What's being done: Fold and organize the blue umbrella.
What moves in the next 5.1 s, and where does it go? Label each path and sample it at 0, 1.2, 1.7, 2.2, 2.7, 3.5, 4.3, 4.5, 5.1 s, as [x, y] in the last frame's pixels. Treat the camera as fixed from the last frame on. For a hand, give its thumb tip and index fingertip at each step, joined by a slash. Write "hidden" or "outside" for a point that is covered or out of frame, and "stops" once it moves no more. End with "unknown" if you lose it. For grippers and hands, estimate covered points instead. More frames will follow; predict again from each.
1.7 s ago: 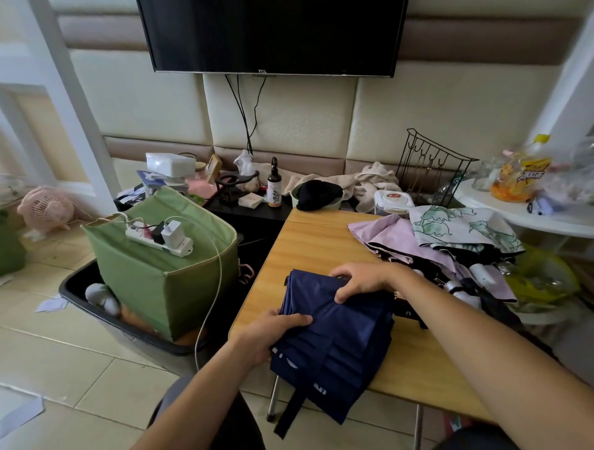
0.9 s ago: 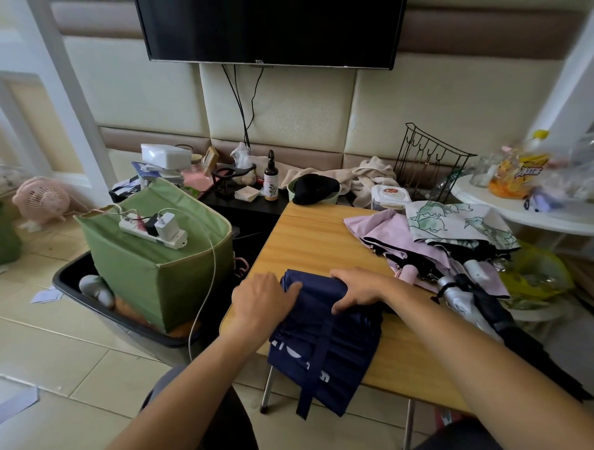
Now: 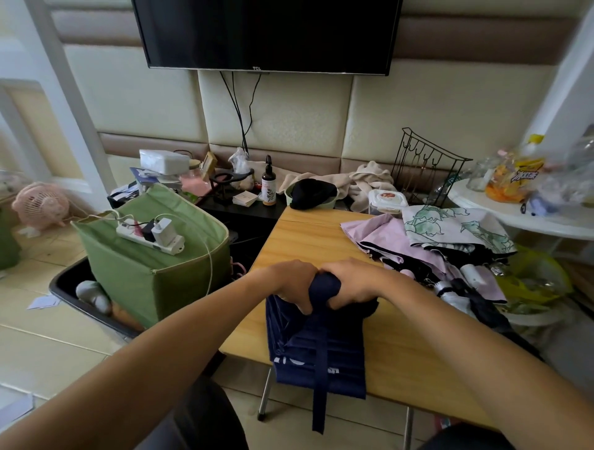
navy blue folding umbrella: [318, 325] [311, 312] [320, 333] [326, 335] [333, 332] [323, 310] [326, 307] [325, 300] [321, 298]
left hand: [309, 313]/[315, 285] [296, 311]/[286, 298] [294, 330]/[302, 324] [325, 334]/[312, 306] [327, 343]/[315, 315] [302, 310]/[307, 293] [306, 305]/[306, 293] [311, 317]/[304, 307] [304, 305]/[300, 293]
right hand: [327, 306]/[321, 282] [332, 317]/[334, 288] [343, 321]/[348, 311] [342, 323]/[350, 321] [344, 327]/[354, 327] [345, 332]/[342, 318] [349, 324]/[354, 315] [331, 318]/[335, 285] [341, 301]/[339, 287]

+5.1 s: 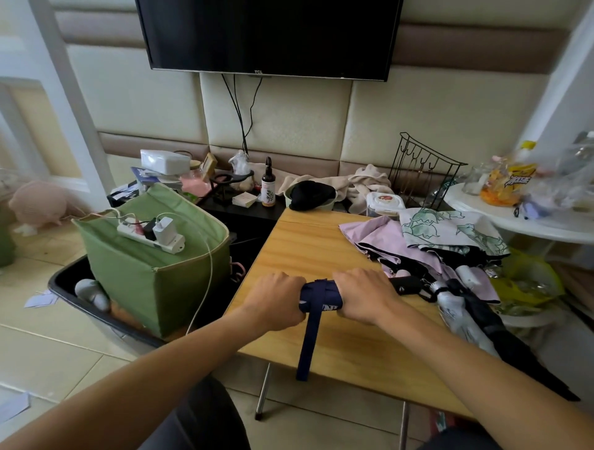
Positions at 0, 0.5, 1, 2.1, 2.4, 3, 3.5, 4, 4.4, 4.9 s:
navy blue folding umbrella: [321, 296] [324, 284] [318, 278] [331, 273] [324, 275] [319, 271] [316, 280] [321, 284] stops
left hand: [305, 302]/[301, 291] [297, 304]/[291, 300] [293, 301]/[289, 297] [321, 324]/[309, 319] [319, 331]/[310, 334] [314, 299]/[306, 286] [324, 303]/[324, 301] [325, 297]/[335, 303] [320, 288]/[341, 305] [318, 288]/[334, 304]
right hand: [340, 299]/[338, 285] [379, 283]/[376, 250] [317, 287]/[311, 313] [331, 289]/[332, 299] [325, 292]/[328, 312] [317, 274]/[327, 296] [323, 274]/[322, 286] [327, 264]/[324, 276] [325, 262]/[325, 277] [321, 277]/[324, 296]

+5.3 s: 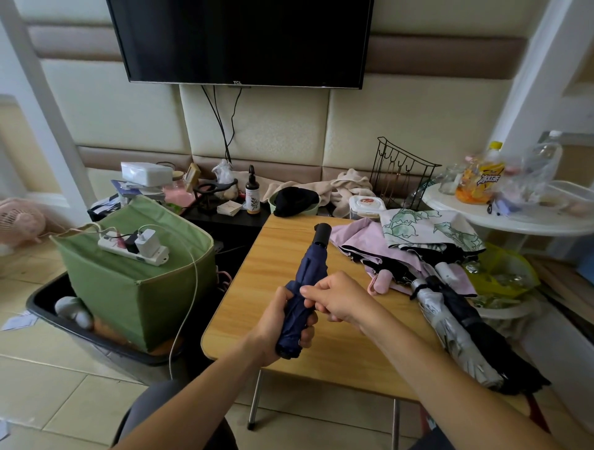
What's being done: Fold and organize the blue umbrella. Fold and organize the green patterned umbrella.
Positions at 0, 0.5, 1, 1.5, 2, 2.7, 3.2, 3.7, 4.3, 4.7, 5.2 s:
navy blue folding umbrella: [303, 290] [306, 288] [334, 291] [322, 297] [317, 305] [314, 298] [313, 309] [340, 299] [433, 312] [424, 323] [429, 329]
left hand: [298, 291]/[310, 310] [305, 285]/[315, 317] [343, 310]/[333, 305] [333, 314]/[324, 315] [333, 324]/[325, 327] [293, 324]/[284, 305] [297, 316]/[304, 297] [324, 311]/[330, 291] [459, 354]/[442, 363] [454, 357]/[433, 361] [437, 340]/[418, 330]
right hand: [302, 286]/[307, 306] [306, 295]/[317, 317] [326, 254]/[330, 263] [314, 247]/[319, 260] [320, 244]/[322, 258] [357, 266]/[380, 263] [327, 327]/[326, 305] [358, 322]/[365, 299] [475, 301]/[475, 283] [416, 311]/[460, 293] [404, 312]/[450, 290]

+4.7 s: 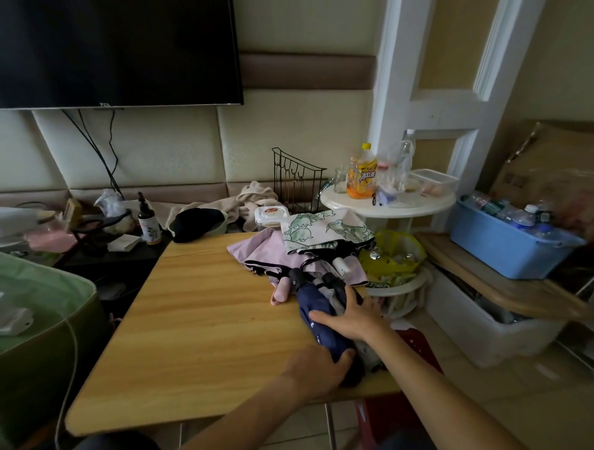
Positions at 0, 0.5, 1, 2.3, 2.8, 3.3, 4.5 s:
navy blue folding umbrella: [322, 320] [323, 323] [308, 336] stops
green patterned white umbrella: [326, 233] [326, 233] [323, 231] [202, 296] [189, 294] [190, 317] [181, 348]
left hand: [344, 347]/[332, 356] [325, 336]/[316, 329] [287, 292]/[291, 277] [142, 280]/[174, 284] [112, 300]/[150, 298] [130, 310]/[165, 322] [147, 290]/[154, 304]
right hand: [308, 312]/[350, 284] [302, 315]/[342, 283] [320, 248]/[333, 235] [229, 302]/[221, 281] [212, 301]/[205, 272] [216, 308]/[212, 280] [163, 349]/[167, 293]

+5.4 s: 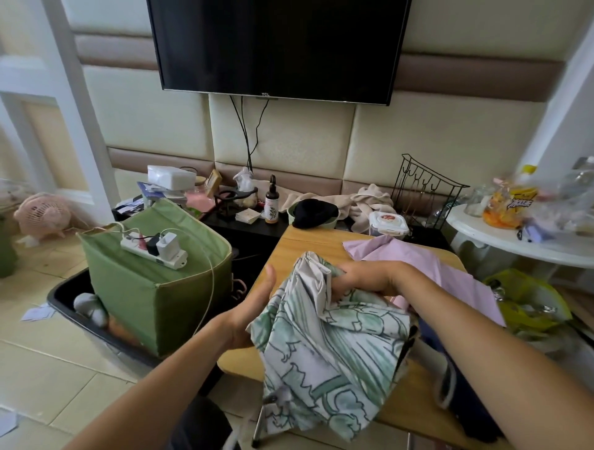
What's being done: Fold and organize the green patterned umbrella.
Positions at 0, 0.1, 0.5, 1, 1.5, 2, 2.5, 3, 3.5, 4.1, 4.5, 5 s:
green patterned white umbrella: [329, 343] [331, 345] [320, 338] [323, 332] [317, 299] [327, 270] [326, 269] [321, 286] [317, 289] [321, 287] stops
left hand: [271, 268]/[308, 294] [295, 283]/[316, 315] [302, 302]/[311, 321] [278, 287]/[310, 307] [266, 278]/[309, 291] [300, 263]/[319, 280] [296, 293]/[299, 300] [291, 294]/[294, 307] [284, 311]/[273, 321] [270, 313]/[269, 318] [270, 316]/[268, 323] [265, 312]/[258, 323]
right hand: [324, 296]/[321, 297] [325, 308]/[324, 307] [309, 296]/[304, 280] [300, 307]/[301, 278] [294, 275]/[316, 291] [337, 264]/[337, 239] [334, 254]/[354, 255] [362, 259]/[374, 253] [327, 296]/[326, 268] [311, 320]/[335, 341] [319, 339]/[324, 356] [311, 348]/[315, 356]

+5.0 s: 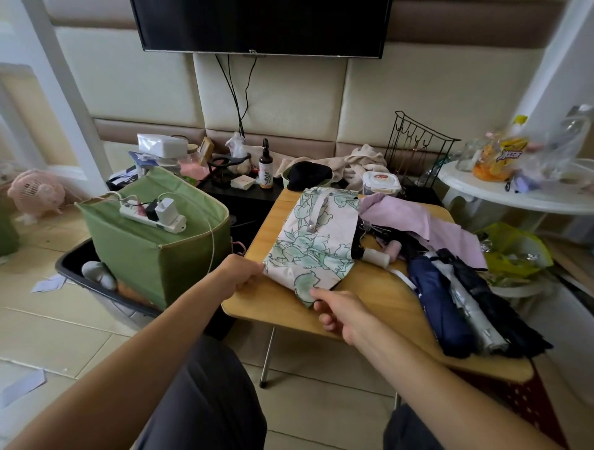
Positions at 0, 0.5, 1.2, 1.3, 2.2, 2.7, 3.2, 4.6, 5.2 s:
left hand: [264, 265]/[259, 275] [267, 270]/[258, 278] [303, 274]/[300, 252] [305, 276]/[302, 252] [298, 281]/[297, 253] [297, 282]/[295, 255] [296, 282]/[294, 256] [292, 240]/[292, 257] [289, 255]/[292, 258]
right hand: [308, 292]/[312, 299] [312, 307]/[316, 321] [305, 283]/[313, 259] [309, 282]/[316, 261] [334, 234]/[339, 230] [321, 228]/[321, 229] [338, 214]/[350, 199] [302, 256]/[306, 233] [303, 265]/[301, 252]

